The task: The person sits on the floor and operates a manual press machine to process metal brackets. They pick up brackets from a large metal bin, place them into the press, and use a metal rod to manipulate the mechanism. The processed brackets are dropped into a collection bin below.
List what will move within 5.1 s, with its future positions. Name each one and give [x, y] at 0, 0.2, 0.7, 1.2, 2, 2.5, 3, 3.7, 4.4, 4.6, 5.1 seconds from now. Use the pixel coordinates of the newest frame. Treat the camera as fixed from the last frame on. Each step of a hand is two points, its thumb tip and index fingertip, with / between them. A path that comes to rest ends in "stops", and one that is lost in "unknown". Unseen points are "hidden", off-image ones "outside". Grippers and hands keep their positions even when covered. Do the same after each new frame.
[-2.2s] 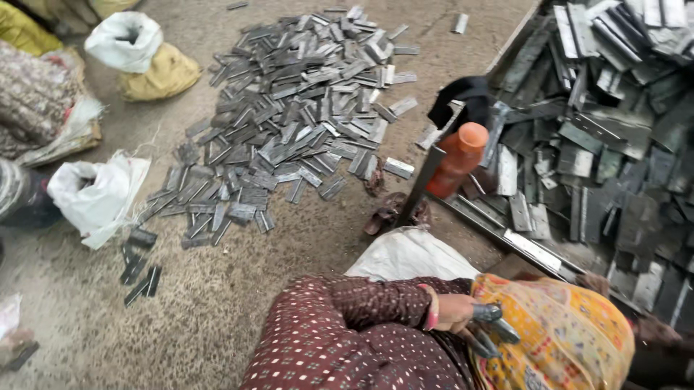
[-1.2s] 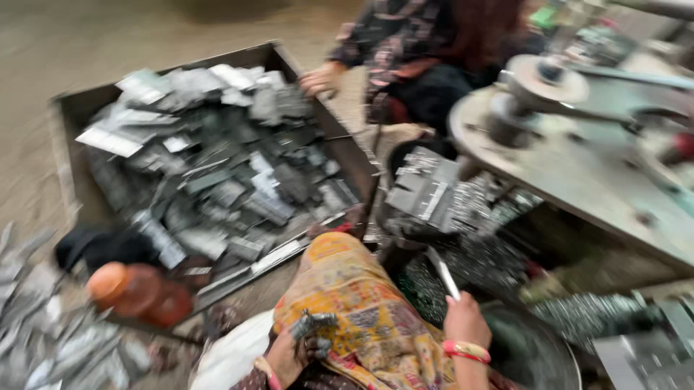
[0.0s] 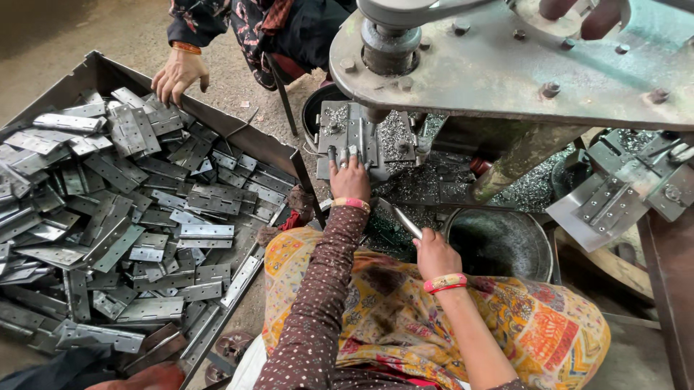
metal press lever rod: [408, 224] [403, 236] [408, 224] [406, 217] [405, 218] [403, 219] [400, 224] [438, 242] [431, 251] [435, 243] [430, 250]
steel hinge bracket: [362, 146] [364, 143] [365, 131] [361, 122] hidden hidden hidden hidden hidden hidden hidden
steel hinge bracket: hidden hidden hidden hidden hidden hidden [226, 202] [393, 178] [390, 161] [393, 166] [388, 157]
left hand: [361, 171]/[359, 166] [361, 170]/[359, 167] [366, 156]/[365, 157] [359, 146]/[359, 151] [239, 242]/[228, 226] [239, 200]/[239, 189] [233, 216]/[233, 207] [386, 209]/[379, 197] [390, 187]/[388, 178] [389, 199]/[387, 190] [389, 185]/[386, 179]
right hand: [415, 241]/[427, 238] [421, 250]/[430, 257] [421, 245]/[428, 242] [416, 248]/[428, 237] [414, 254]/[434, 229] [415, 258]/[433, 229] [412, 262]/[431, 233] [439, 273]/[458, 250] [437, 280]/[449, 276] [443, 267]/[454, 261] [446, 264]/[452, 265]

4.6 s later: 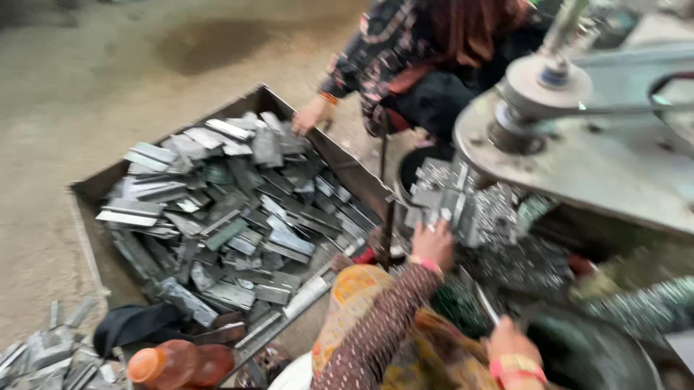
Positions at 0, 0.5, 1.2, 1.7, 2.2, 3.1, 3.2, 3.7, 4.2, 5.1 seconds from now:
metal press lever rod: [487, 304] [480, 310] [461, 286] [459, 282] [454, 287] [462, 277] [455, 288] [463, 271] stops
steel hinge bracket: [459, 213] [456, 204] [431, 189] [432, 183] [430, 178] [435, 173] [436, 172] [437, 194] [443, 204] [436, 200]
left hand: [448, 245]/[448, 235] [451, 232]/[449, 225] [427, 211]/[426, 212] [427, 210]/[426, 210] [429, 208]/[426, 208] [432, 194]/[431, 191] [432, 190]/[430, 187] [428, 223]/[426, 214] [445, 209]/[441, 209] [435, 226]/[429, 219]
right hand: [493, 332]/[505, 329] [496, 331]/[503, 334] [476, 306]/[484, 318] [471, 313]/[484, 310] [471, 307]/[474, 312] [460, 317]/[484, 304] [453, 323]/[475, 311] [459, 297]/[482, 293] [467, 297]/[482, 293] [463, 301]/[480, 297]

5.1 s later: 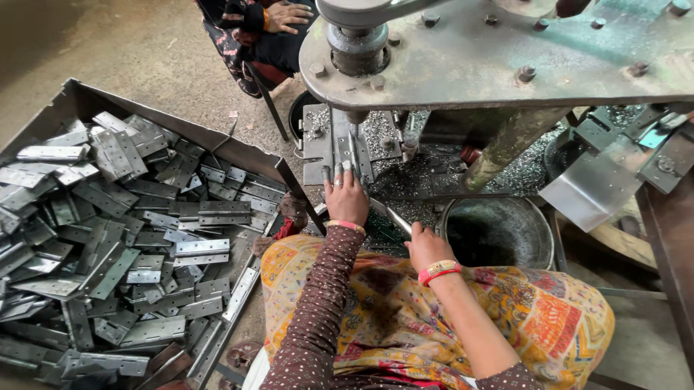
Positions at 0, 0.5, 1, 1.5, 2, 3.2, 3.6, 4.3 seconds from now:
metal press lever rod: [398, 221] [399, 226] [396, 228] [394, 228] [404, 239] [397, 229] [399, 229] [407, 237]
steel hinge bracket: [354, 158] [348, 154] [348, 146] [345, 130] [339, 134] hidden hidden hidden
steel hinge bracket: [226, 213] [226, 213] [226, 213] [226, 213] [226, 213] [201, 236] [307, 169] [355, 174]
left hand: [360, 184]/[353, 179] [349, 177]/[345, 173] [350, 170]/[346, 165] [348, 167]/[347, 162] [346, 160]/[346, 159] [236, 244]/[237, 235] [308, 189]/[306, 165] [363, 205]/[364, 187]
right hand: [407, 244]/[420, 236] [413, 253]/[423, 240] [415, 252]/[422, 246] [409, 261]/[419, 249] [415, 267]/[424, 256] [413, 250]/[421, 239] [412, 248]/[422, 240] [413, 255]/[424, 246]

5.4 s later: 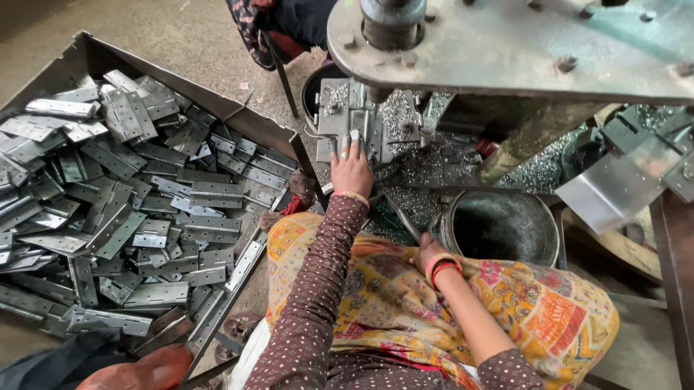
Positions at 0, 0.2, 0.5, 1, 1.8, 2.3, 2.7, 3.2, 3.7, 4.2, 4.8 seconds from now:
metal press lever rod: [406, 221] [406, 223] [407, 219] [405, 229] [405, 215] [405, 221] [414, 208] [410, 204] [412, 209] [406, 219] [405, 220]
steel hinge bracket: [364, 132] [366, 140] [365, 131] [366, 134] [366, 118] [364, 109] [381, 162] [366, 137] [375, 151] [369, 142] [367, 138]
left hand: [363, 165]/[361, 151] [363, 170]/[360, 158] [363, 157]/[360, 144] [364, 158]/[360, 148] [367, 150]/[365, 143] [364, 133]/[363, 132] [375, 177]/[375, 171] [370, 163]/[372, 148] [378, 175]/[369, 162] [365, 167]/[361, 156] [362, 163]/[361, 150]
right hand: [416, 259]/[427, 247] [425, 252]/[433, 246] [427, 246]/[433, 241] [414, 264]/[428, 248] [419, 249]/[433, 237] [412, 256]/[429, 242] [417, 224]/[433, 220] [420, 227]/[434, 222] [418, 229]/[434, 226] [416, 253]/[432, 240] [418, 247]/[428, 239]

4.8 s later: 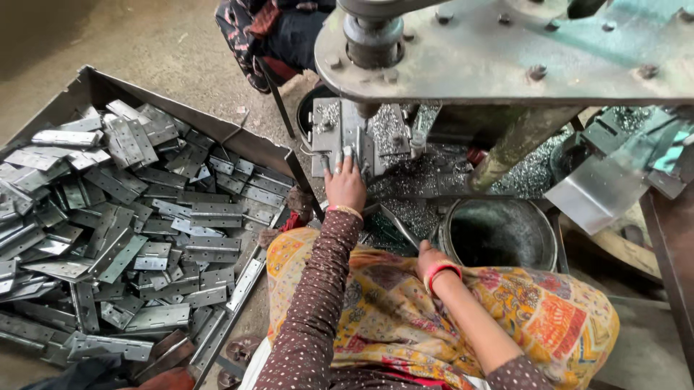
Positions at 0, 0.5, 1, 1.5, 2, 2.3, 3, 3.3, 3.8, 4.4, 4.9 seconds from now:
metal press lever rod: [401, 227] [400, 227] [399, 233] [399, 232] [411, 215] [416, 225] [417, 232] [415, 231] [414, 230] stops
steel hinge bracket: [358, 149] [357, 136] [357, 132] [352, 131] hidden hidden hidden hidden hidden hidden hidden
steel hinge bracket: [217, 214] [217, 214] [217, 214] [217, 214] [217, 214] [217, 214] [217, 214] [233, 226] [308, 156] [368, 166] [363, 163]
left hand: [356, 174]/[354, 162] [358, 162]/[355, 155] [360, 161]/[359, 154] [352, 152]/[352, 153] [262, 182]/[260, 172] [228, 231]/[226, 216] [232, 231]/[233, 216] [230, 238]/[229, 228] [310, 189]/[309, 167] [371, 184]/[363, 173] [364, 180]/[358, 165]
right hand: [416, 254]/[426, 246] [411, 271]/[427, 253] [412, 268]/[425, 251] [409, 268]/[425, 247] [422, 243]/[436, 230] [427, 248]/[438, 235] [426, 256]/[437, 241] [426, 255]/[436, 242] [424, 255]/[436, 244] [418, 252]/[432, 242] [416, 256]/[432, 247]

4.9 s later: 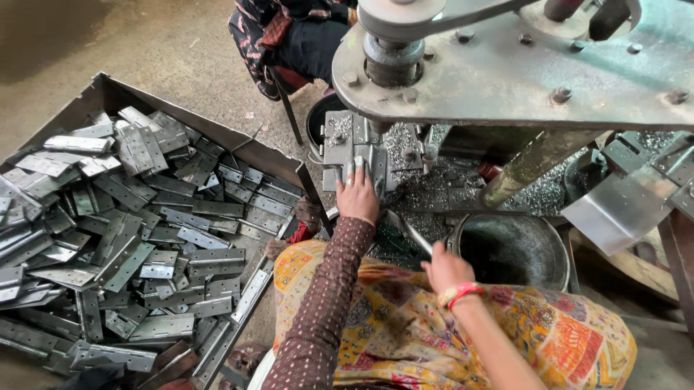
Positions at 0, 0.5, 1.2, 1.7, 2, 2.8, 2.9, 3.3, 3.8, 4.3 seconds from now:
steel hinge bracket: [371, 169] [369, 157] [368, 159] [370, 155] [372, 143] [365, 130] [365, 131] [363, 132] [385, 199] [369, 167]
left hand: [372, 186]/[366, 170] [366, 177]/[363, 165] [372, 183]/[364, 168] [368, 184]/[366, 171] [373, 167]/[370, 157] [364, 155]/[365, 154] [365, 157]/[366, 152] [363, 158]/[365, 157] [381, 216]/[378, 208] [367, 184]/[368, 163]
right hand: [423, 262]/[439, 254] [430, 257]/[437, 251] [422, 263]/[438, 250] [419, 277]/[436, 259] [422, 271]/[435, 254] [421, 277]/[438, 255] [420, 274]/[439, 255] [420, 285]/[435, 266] [422, 261]/[438, 253] [421, 258]/[437, 251]

